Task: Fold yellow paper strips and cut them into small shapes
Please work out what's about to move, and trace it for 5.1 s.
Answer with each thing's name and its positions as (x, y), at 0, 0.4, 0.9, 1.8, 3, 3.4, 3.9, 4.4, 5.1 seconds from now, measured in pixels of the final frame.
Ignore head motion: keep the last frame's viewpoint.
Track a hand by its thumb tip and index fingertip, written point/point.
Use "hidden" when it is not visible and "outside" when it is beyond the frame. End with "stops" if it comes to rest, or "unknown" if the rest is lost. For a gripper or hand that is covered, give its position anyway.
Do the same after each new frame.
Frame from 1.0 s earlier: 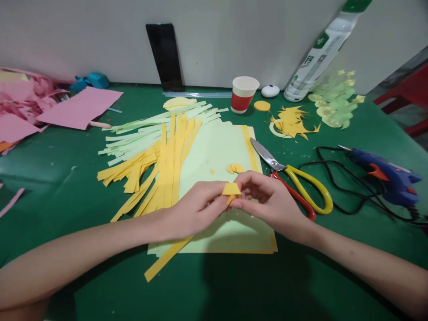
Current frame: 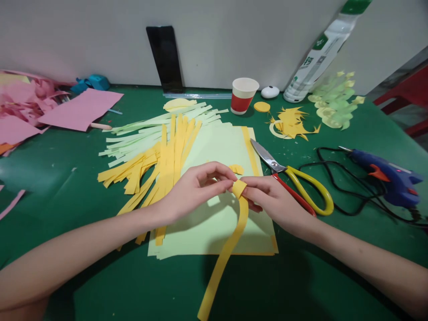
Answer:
long yellow paper strip: (233, 237) (253, 233) (247, 234) (230, 185) (243, 205) (243, 211) (245, 214) (252, 223) (252, 238)
left hand: (235, 182)/(235, 184) (240, 191)/(236, 188) (225, 190)/(239, 185) (241, 191)/(238, 186) (242, 194)/(239, 193) (243, 203)/(242, 196) (246, 206)/(243, 184) (240, 193)/(234, 210) (237, 191)/(230, 208)
right hand: (239, 189)/(254, 202) (229, 194)/(249, 206) (234, 193)/(246, 205) (242, 190)/(242, 199) (240, 197)/(240, 208) (239, 198)/(244, 214) (244, 195)/(247, 214) (245, 192)/(251, 219) (238, 196)/(263, 220)

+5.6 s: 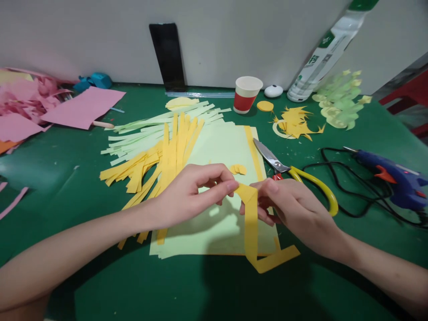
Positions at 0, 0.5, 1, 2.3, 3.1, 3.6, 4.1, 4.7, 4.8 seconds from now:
long yellow paper strip: (251, 234) (254, 239) (253, 238) (262, 243) (264, 245) (272, 240) (267, 226) (259, 229) (259, 229)
left hand: (237, 184)/(230, 201) (240, 192)/(233, 209) (240, 190)/(233, 205) (245, 202)/(238, 225) (246, 206)/(243, 209) (247, 200)/(241, 207) (247, 195)/(243, 197) (245, 195)/(243, 202) (245, 195)/(241, 202)
right hand: (251, 180)/(274, 221) (242, 196)/(277, 218) (244, 194)/(281, 221) (245, 204)/(262, 232) (242, 210)/(250, 221) (244, 208)/(249, 219) (246, 195)/(250, 209) (257, 192)/(262, 206) (253, 193)/(258, 210)

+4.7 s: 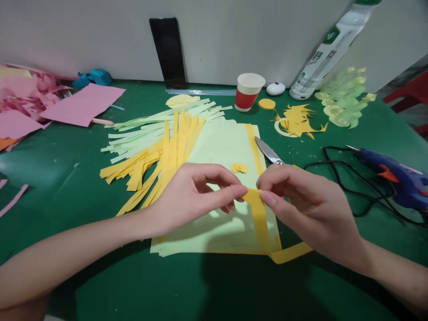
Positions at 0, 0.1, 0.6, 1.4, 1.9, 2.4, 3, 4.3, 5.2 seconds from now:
long yellow paper strip: (261, 227) (261, 228) (254, 230) (244, 231) (241, 227) (232, 221) (240, 226) (212, 201) (207, 186)
left hand: (248, 193)/(246, 200) (248, 193)/(244, 200) (251, 198)/(243, 210) (253, 210)/(247, 224) (247, 200)/(236, 222) (240, 190)/(227, 201) (237, 200)/(235, 192) (237, 188)/(236, 192) (230, 183)/(235, 183)
right hand: (260, 191)/(265, 204) (256, 191)/(261, 208) (253, 200)/(267, 223) (254, 189)/(255, 221) (248, 201)/(254, 223) (239, 188)/(247, 205) (235, 188)/(242, 203) (233, 190)/(250, 206) (237, 192)/(234, 193)

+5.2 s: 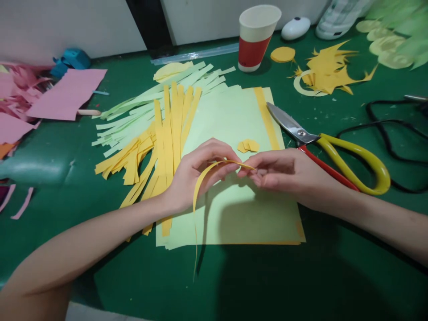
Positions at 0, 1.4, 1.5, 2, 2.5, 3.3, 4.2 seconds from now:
long yellow paper strip: (204, 175) (191, 163) (191, 164) (191, 157) (226, 231) (264, 209) (323, 184)
left hand: (235, 168)/(241, 168) (244, 175)/(239, 189) (245, 178)/(242, 189) (246, 177)/(239, 182) (244, 182)/(253, 183) (239, 173)/(254, 176) (248, 176)/(233, 192)
right hand: (244, 180)/(241, 180) (242, 182)/(246, 194) (242, 186)/(246, 198) (242, 182)/(247, 201) (245, 181)/(253, 203) (241, 186)/(262, 196) (248, 171)/(256, 187)

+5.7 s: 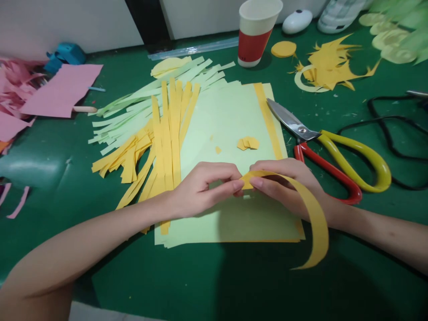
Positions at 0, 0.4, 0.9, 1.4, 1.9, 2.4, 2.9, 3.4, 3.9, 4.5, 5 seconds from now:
long yellow paper strip: (309, 200) (288, 190) (269, 212) (291, 191) (254, 203) (174, 197) (166, 111) (223, 157) (218, 147) (218, 143) (232, 148)
left hand: (246, 182)/(241, 203) (243, 177)/(235, 195) (243, 174)/(250, 172) (245, 178)/(254, 170) (243, 174)/(254, 174) (246, 173)/(246, 176) (243, 170)/(240, 174) (246, 181)/(244, 184) (240, 165)/(235, 185) (239, 171)/(238, 169) (243, 175)/(238, 179)
right hand: (246, 180)/(250, 198) (245, 179)/(251, 190) (247, 168)/(249, 175) (250, 159)/(250, 172) (240, 174)/(243, 173) (241, 178)/(251, 194) (236, 179)/(242, 187) (239, 187)/(252, 202) (238, 182)/(259, 200) (243, 175)/(247, 193) (247, 173)/(260, 196)

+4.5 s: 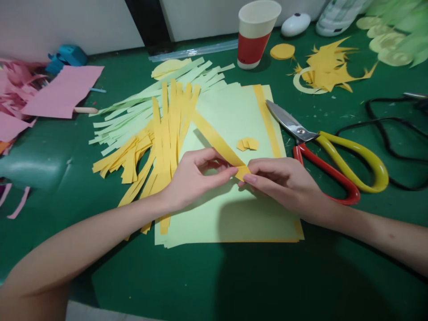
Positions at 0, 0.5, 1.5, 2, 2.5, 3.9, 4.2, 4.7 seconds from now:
long yellow paper strip: (218, 144) (232, 149) (304, 108) (262, 149) (259, 151) (276, 146) (294, 240) (295, 192)
left hand: (238, 172)/(237, 170) (242, 176)/(237, 180) (241, 173)/(245, 173) (242, 176)/(243, 168) (243, 173)/(234, 190) (244, 181)/(244, 194) (242, 176)/(231, 196) (229, 159)/(232, 171)
right hand: (242, 175)/(246, 194) (246, 173)/(259, 196) (243, 173)/(248, 186) (245, 168)/(254, 185) (242, 175)/(252, 191) (253, 169)/(248, 178) (252, 174)/(240, 176) (243, 176)/(244, 185)

